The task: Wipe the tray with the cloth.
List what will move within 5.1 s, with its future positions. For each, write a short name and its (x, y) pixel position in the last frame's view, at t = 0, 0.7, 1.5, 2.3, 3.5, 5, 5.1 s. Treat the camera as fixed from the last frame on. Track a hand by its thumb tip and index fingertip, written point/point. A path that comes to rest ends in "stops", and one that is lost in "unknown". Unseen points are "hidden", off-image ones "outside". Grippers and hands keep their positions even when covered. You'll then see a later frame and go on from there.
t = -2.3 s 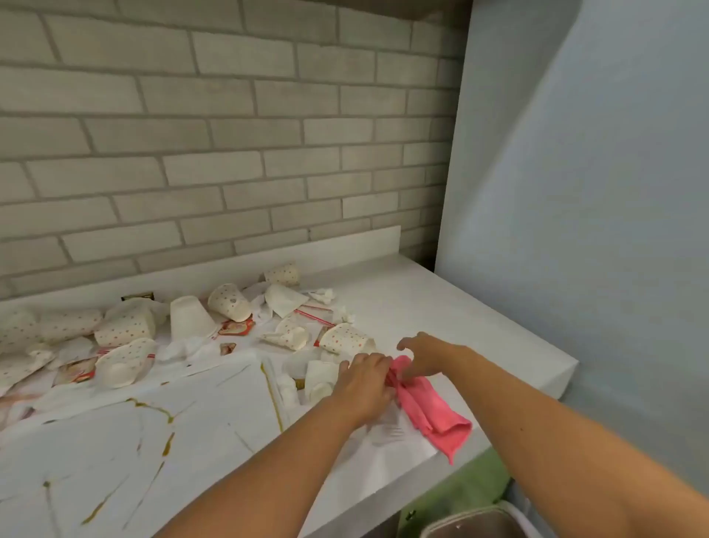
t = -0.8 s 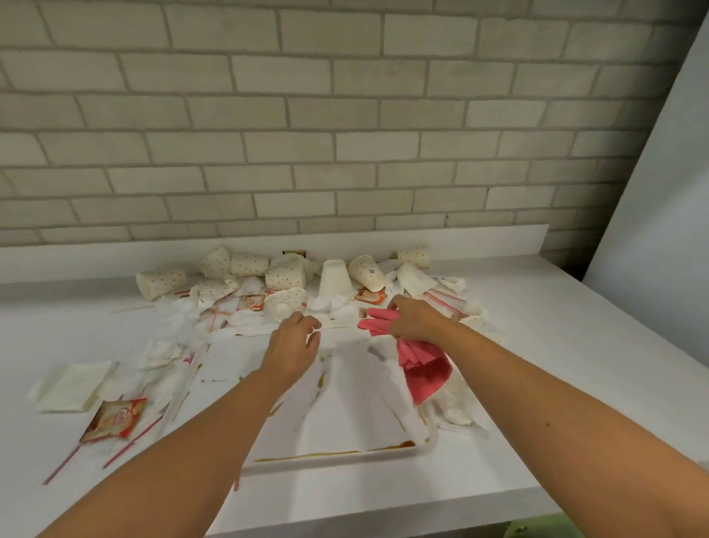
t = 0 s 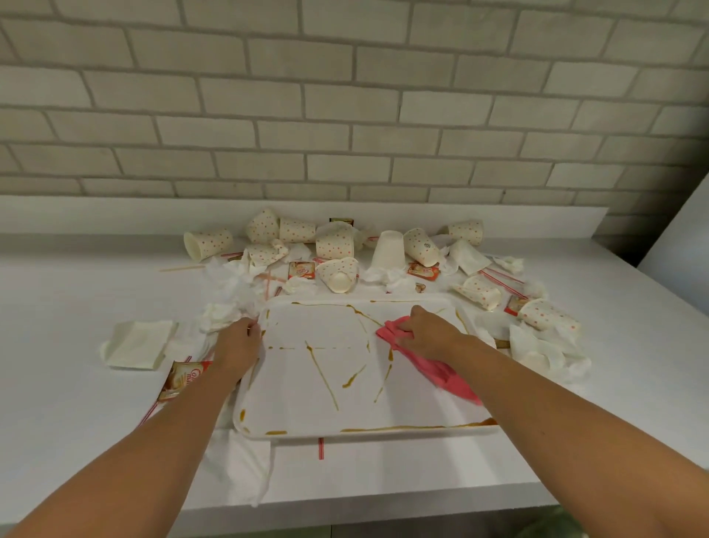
pink cloth: (430, 364) (401, 360) (383, 346) (370, 339) (336, 332) (306, 351) (307, 356)
left hand: (251, 325)/(256, 334) (253, 322)/(263, 329) (254, 322)/(263, 332) (257, 320)/(267, 311) (258, 321)/(270, 327) (249, 326)/(264, 324) (249, 325)/(262, 320)
right hand: (388, 331)/(396, 326) (371, 335)/(380, 325) (355, 326)/(349, 321) (349, 304)/(350, 301) (308, 305)/(313, 302) (276, 342)/(272, 343) (279, 353)/(272, 356)

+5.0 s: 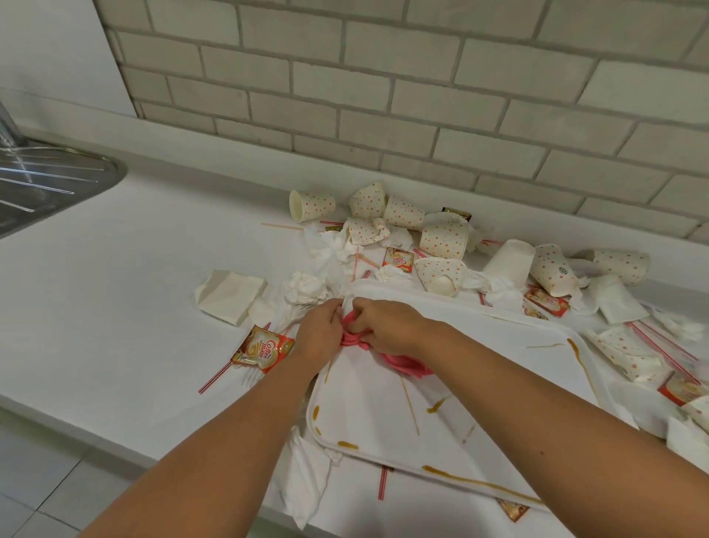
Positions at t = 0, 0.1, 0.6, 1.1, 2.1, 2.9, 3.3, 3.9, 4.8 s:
pink cloth: (388, 357) (388, 365) (381, 370) (418, 357) (417, 376) (362, 415) (401, 412) (417, 407) (478, 412)
white plastic tray: (454, 388) (455, 389) (456, 387) (455, 385) (456, 377) (460, 376) (459, 371) (457, 374) (453, 375)
right hand: (358, 337)/(353, 335) (359, 352)/(350, 351) (349, 353)/(337, 353) (399, 339)/(390, 330) (391, 349)/(390, 340) (346, 392)/(342, 397) (390, 398)/(355, 402) (407, 390)/(373, 394) (461, 399)/(436, 407)

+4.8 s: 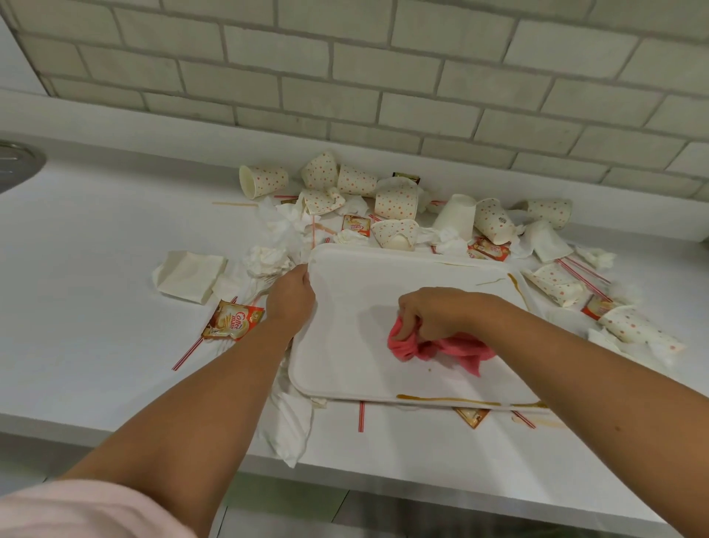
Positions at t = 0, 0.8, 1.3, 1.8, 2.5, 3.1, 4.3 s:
pink cloth: (438, 346) (397, 301) (382, 289) (384, 286) (392, 274) (425, 279) (432, 272)
left hand: (299, 272)/(309, 278) (358, 236)/(362, 260) (400, 250)/(387, 227) (398, 263)/(403, 241) (427, 263)/(414, 264) (476, 271)/(463, 264) (480, 269)/(477, 268)
right hand: (422, 337)/(401, 348) (378, 270)/(403, 253) (420, 269)/(439, 220) (551, 307)/(542, 310) (541, 312)/(559, 317) (543, 313)/(561, 314) (547, 310)/(552, 310)

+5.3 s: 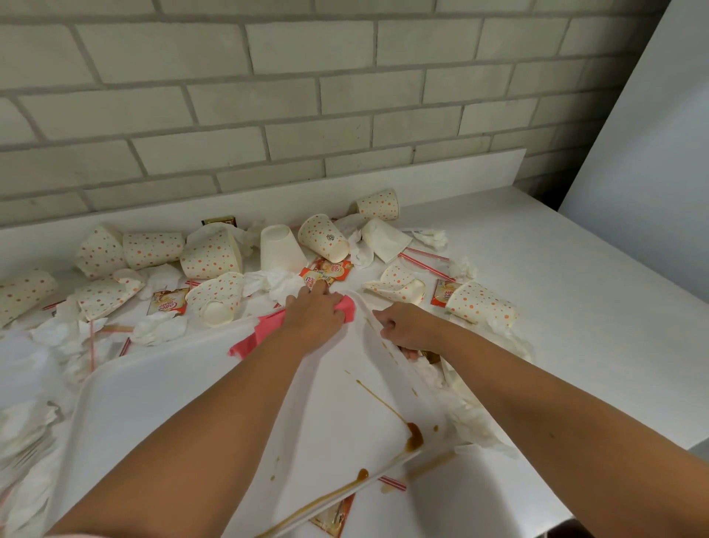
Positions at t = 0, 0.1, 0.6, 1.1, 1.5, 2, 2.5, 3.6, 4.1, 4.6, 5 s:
pink cloth: (282, 324) (294, 323) (291, 330) (306, 347) (306, 347) (302, 354) (319, 370) (323, 374) (331, 386) (350, 397) (345, 385)
white plastic tray: (255, 410) (255, 411) (247, 409) (245, 412) (247, 406) (245, 407) (246, 410) (239, 405) stops
left hand: (337, 304)/(343, 298) (347, 309)/(352, 305) (345, 322)/(359, 316) (350, 356)/(374, 350) (364, 341)/(377, 333) (358, 349)/(373, 339) (373, 375)/(392, 366) (389, 377)/(404, 363) (396, 391)/(410, 382) (418, 418)/(433, 401) (411, 395)/(429, 390)
right hand: (395, 328)/(396, 328) (394, 326)/(395, 328) (392, 333)/(381, 342) (391, 334)/(376, 339) (386, 330)/(378, 337) (396, 331)/(384, 341) (392, 330)/(386, 337) (391, 325)/(389, 332) stops

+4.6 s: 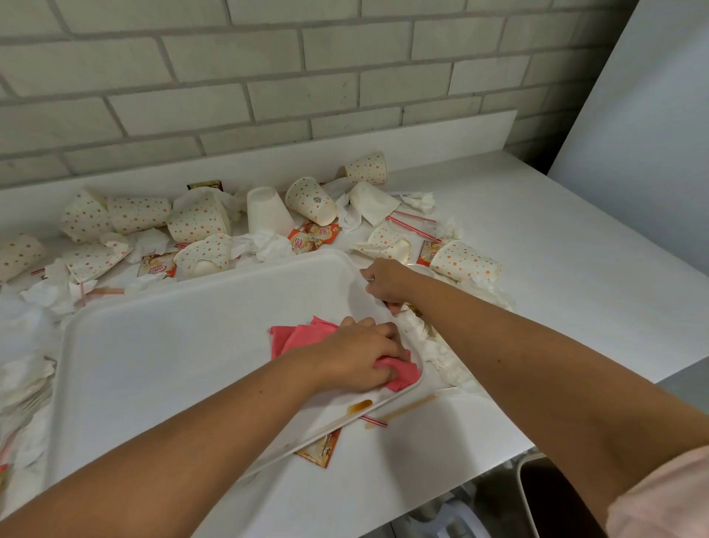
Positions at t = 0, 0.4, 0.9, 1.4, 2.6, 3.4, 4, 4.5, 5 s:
pink cloth: (338, 349) (333, 339) (330, 346) (334, 349) (316, 352) (295, 345) (315, 338) (227, 363) (212, 319)
white plastic tray: (233, 361) (232, 359) (235, 361) (254, 367) (249, 349) (239, 348) (228, 346) (223, 344) (211, 339)
left hand: (400, 364)/(415, 350) (395, 344)/(412, 340) (377, 366)/(399, 349) (123, 335)/(149, 332) (76, 352)/(98, 372) (56, 347)/(78, 362) (34, 349)/(58, 363) (28, 349)/(52, 369) (14, 325)/(67, 322)
right hand: (375, 281)/(377, 284) (377, 285)/(376, 288) (374, 286)/(374, 288) (347, 289)/(307, 285) (342, 382)/(317, 382) (316, 383)/(301, 374) (323, 393)/(307, 380) (241, 425)/(230, 421) (239, 347)/(228, 356)

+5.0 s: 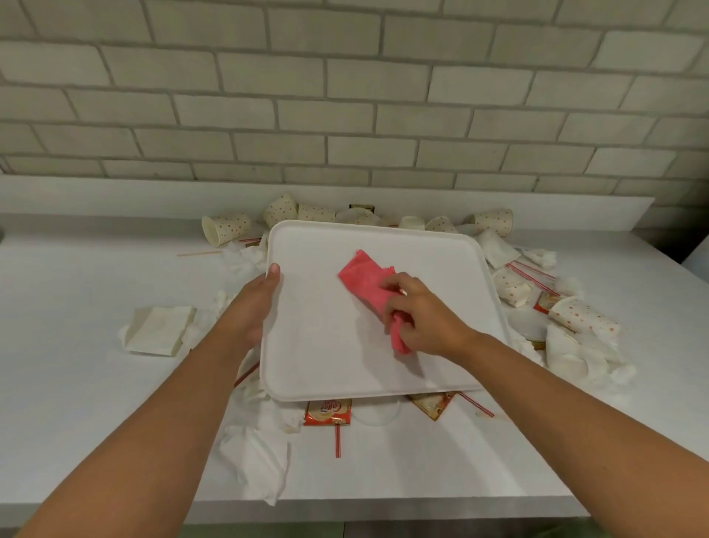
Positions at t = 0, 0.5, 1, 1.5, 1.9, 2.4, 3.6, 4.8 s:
pink cloth: (379, 297) (357, 256) (356, 191) (464, 221) (521, 254) (470, 337) (414, 289) (616, 350)
white plastic tray: (382, 308) (404, 268) (423, 261) (409, 254) (403, 252) (367, 220) (405, 266) (543, 220)
left hand: (277, 262)/(291, 271) (289, 229)/(312, 237) (315, 207)/(336, 213) (302, 192)/(328, 201) (300, 189)/(326, 201) (269, 185)/(292, 195) (312, 224)/(330, 231) (463, 212)/(473, 217)
right hand: (400, 320)/(389, 325) (330, 279)/(328, 247) (334, 196)/(318, 153) (465, 194)/(454, 165) (519, 225)/(509, 217) (440, 284)/(433, 286) (391, 249)/(382, 235) (572, 263)/(589, 307)

